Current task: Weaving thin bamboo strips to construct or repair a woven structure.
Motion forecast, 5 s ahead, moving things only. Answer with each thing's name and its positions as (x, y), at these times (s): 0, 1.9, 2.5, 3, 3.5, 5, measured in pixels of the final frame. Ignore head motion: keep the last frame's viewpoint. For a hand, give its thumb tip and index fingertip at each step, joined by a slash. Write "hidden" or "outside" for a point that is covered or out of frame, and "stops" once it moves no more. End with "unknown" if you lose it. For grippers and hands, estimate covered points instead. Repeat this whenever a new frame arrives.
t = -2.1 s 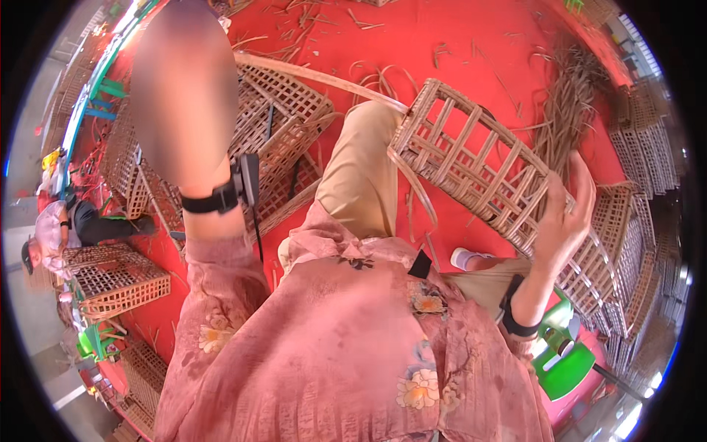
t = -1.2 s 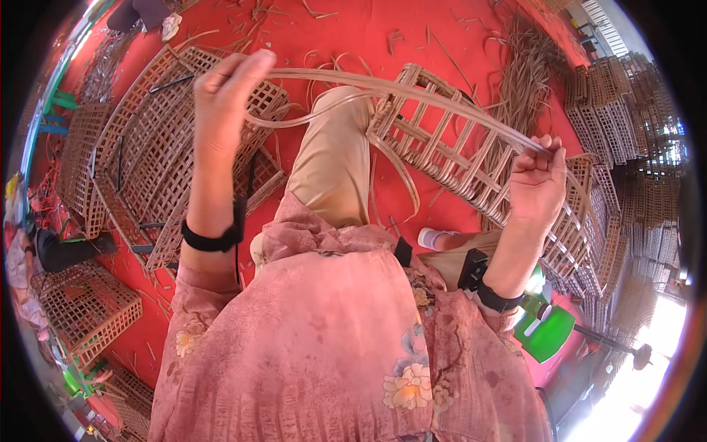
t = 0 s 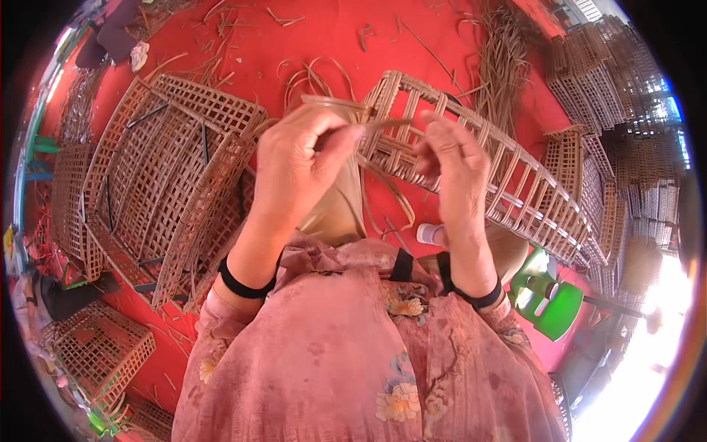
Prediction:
woven lattice basket: (486, 166) (496, 177) (514, 185) (508, 187) (516, 193) (530, 203)
doubled thin bamboo strip: (373, 122) (393, 117) (522, 184) (502, 182) (524, 190) (550, 212)
left hand: (355, 133)/(345, 135) (465, 151)/(465, 138) (518, 193)/(521, 184) (491, 178)/(493, 169) (520, 186)/(518, 174) (550, 208)/(557, 202)
right hand: (427, 128)/(418, 122) (488, 168)/(480, 171) (542, 198)/(535, 197) (522, 191)/(517, 196) (544, 201)/(535, 199) (547, 222)/(548, 225)

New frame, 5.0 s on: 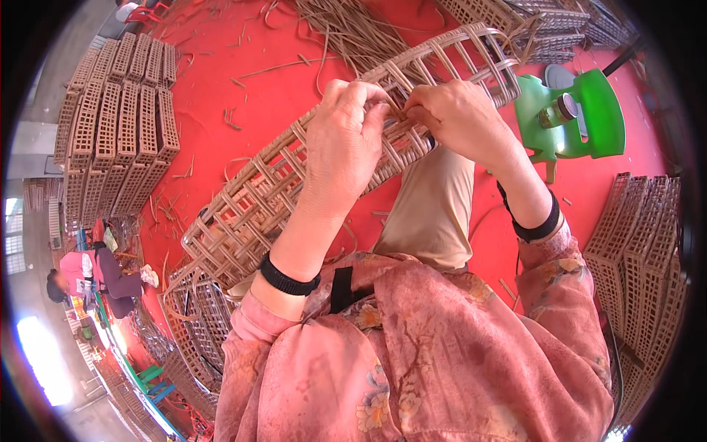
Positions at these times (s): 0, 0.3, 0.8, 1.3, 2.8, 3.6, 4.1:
woven lattice basket: (348, 149) (351, 148) (351, 136) (362, 124) (372, 124) (400, 119) (371, 116)
doubled thin bamboo strip: (395, 110) (385, 99) (430, 78) (415, 80) (449, 59) (510, 25) (490, 33)
left hand: (383, 112)/(378, 99) (377, 111)/(373, 98) (410, 94)/(410, 92) (411, 77)/(402, 76) (429, 52)/(422, 45) (501, 26)/(497, 34) (471, 45)/(460, 59)
right hand: (415, 115)/(423, 112) (400, 95)/(411, 97) (470, 67)/(460, 67) (425, 83)/(431, 88) (450, 60)/(452, 76) (534, 11)/(525, 13) (489, 53)/(494, 52)

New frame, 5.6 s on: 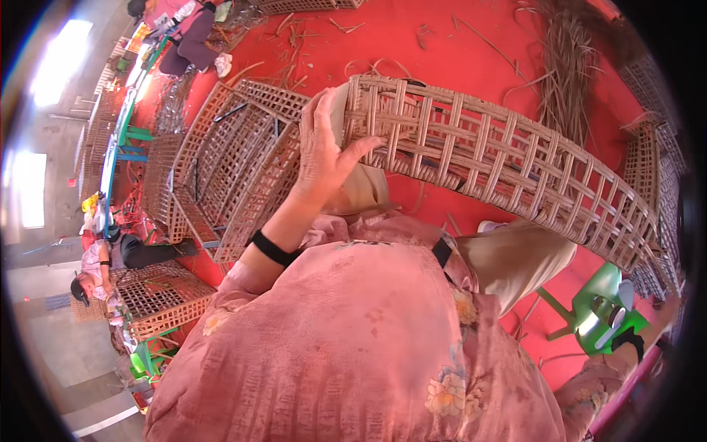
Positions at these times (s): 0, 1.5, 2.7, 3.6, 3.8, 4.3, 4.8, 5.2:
woven lattice basket: (503, 160) (485, 111) (486, 110) (486, 110) (486, 110) (486, 110) (486, 110) (487, 102)
doubled thin bamboo strip: hidden (380, 116) (274, 125) (300, 133) (303, 134) (313, 147) (347, 133) (357, 102)
left hand: (376, 142)/(337, 91) (353, 81)/(357, 63) (175, 111)/(185, 109) (198, 133)/(209, 129) (201, 132)/(212, 128) (231, 118)/(237, 110) (325, 140)/(324, 138) (343, 103)/(340, 100)
right hand: (671, 293)/(672, 284) (631, 198)/(634, 179) (434, 156)/(443, 164) (449, 161)/(448, 166) (445, 153)/(445, 158) (350, 159)/(354, 161) (378, 138)/(385, 130) (392, 118)/(410, 103)

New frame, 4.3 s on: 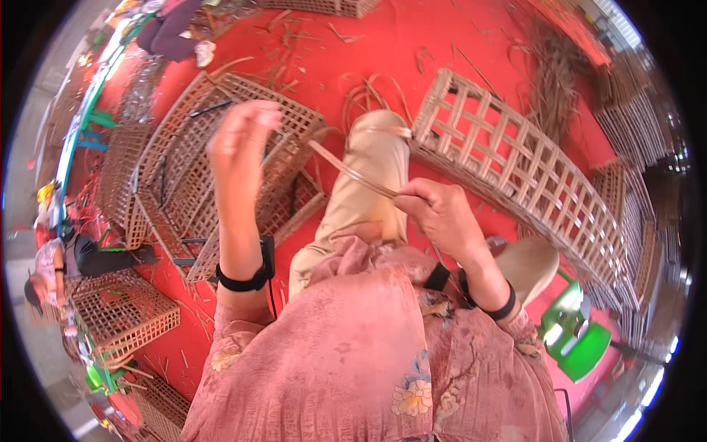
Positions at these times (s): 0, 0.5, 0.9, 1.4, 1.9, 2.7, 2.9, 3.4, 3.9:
woven lattice basket: (521, 171) (521, 171) (526, 164) (529, 169) (531, 166) (531, 174) (538, 175) (533, 180) (543, 186)
doubled thin bamboo strip: (359, 177) (403, 170) (414, 138) (431, 136) (469, 158) (479, 165) (519, 197) (501, 182) (537, 216)
left hand: (266, 123)/(271, 114) (383, 175)/(379, 171) (403, 138)/(396, 131) (421, 133)/(417, 126) (465, 154)/(470, 149) (475, 152)/(475, 145) (510, 177)/(515, 167) (495, 178)/(495, 167) (535, 206)/(539, 199)
right hand: (403, 198)/(403, 199) (434, 181)/(437, 173) (447, 163)/(460, 149) (444, 154)/(452, 158) (504, 177)/(497, 180) (499, 178)/(496, 183) (540, 214)/(531, 215) (504, 199)/(506, 202) (548, 230)/(544, 228)

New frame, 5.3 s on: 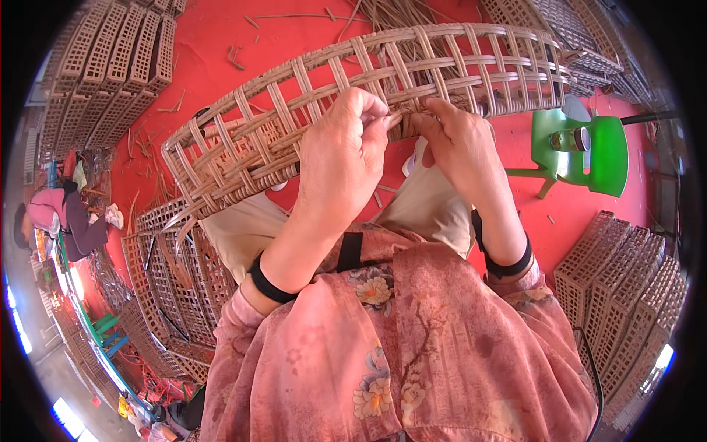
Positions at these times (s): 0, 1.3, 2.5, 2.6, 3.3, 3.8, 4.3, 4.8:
woven lattice basket: (359, 105) (384, 96) (322, 111) (322, 111) (331, 115) (283, 101) (302, 90) (290, 91)
doubled thin bamboo strip: (395, 115) (454, 103) (358, 118) (357, 118) hidden hidden hidden hidden
left hand: (380, 120)/(373, 114) (445, 112)/(441, 97) (294, 216)/(282, 212) (278, 221)/(266, 216) (218, 213)/(209, 186) (165, 165)/(166, 137) (204, 168)/(184, 143) (211, 160)/(195, 142)
right hand: (420, 117)/(426, 119) (485, 100)/(478, 100) (608, 113)/(607, 112) (609, 111)/(607, 110) (558, 48)/(545, 44) (564, 78)/(548, 77) (578, 93)/(599, 90) (217, 166)/(200, 149)

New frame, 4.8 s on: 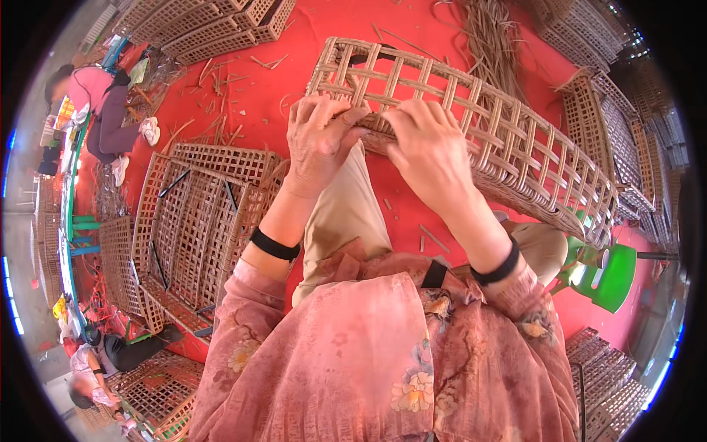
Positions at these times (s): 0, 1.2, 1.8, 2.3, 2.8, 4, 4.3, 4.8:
woven lattice basket: (470, 127) (478, 130) (483, 138) (492, 143) (483, 151) (427, 122) (423, 119) (418, 124)
left hand: (360, 134)/(366, 109) (407, 156)/(426, 123) (415, 156)/(424, 127) (453, 164)/(468, 141) (424, 169)/(443, 146) (457, 182)/(469, 161) (456, 173)/(471, 155) (456, 181)/(464, 170)
right hand: (385, 145)/(387, 120) (449, 161)/(453, 135) (457, 164)/(460, 145) (495, 182)/(504, 162) (471, 193)/(479, 177) (472, 177)/(484, 161) (487, 181)/(498, 166) (480, 196)/(488, 181)

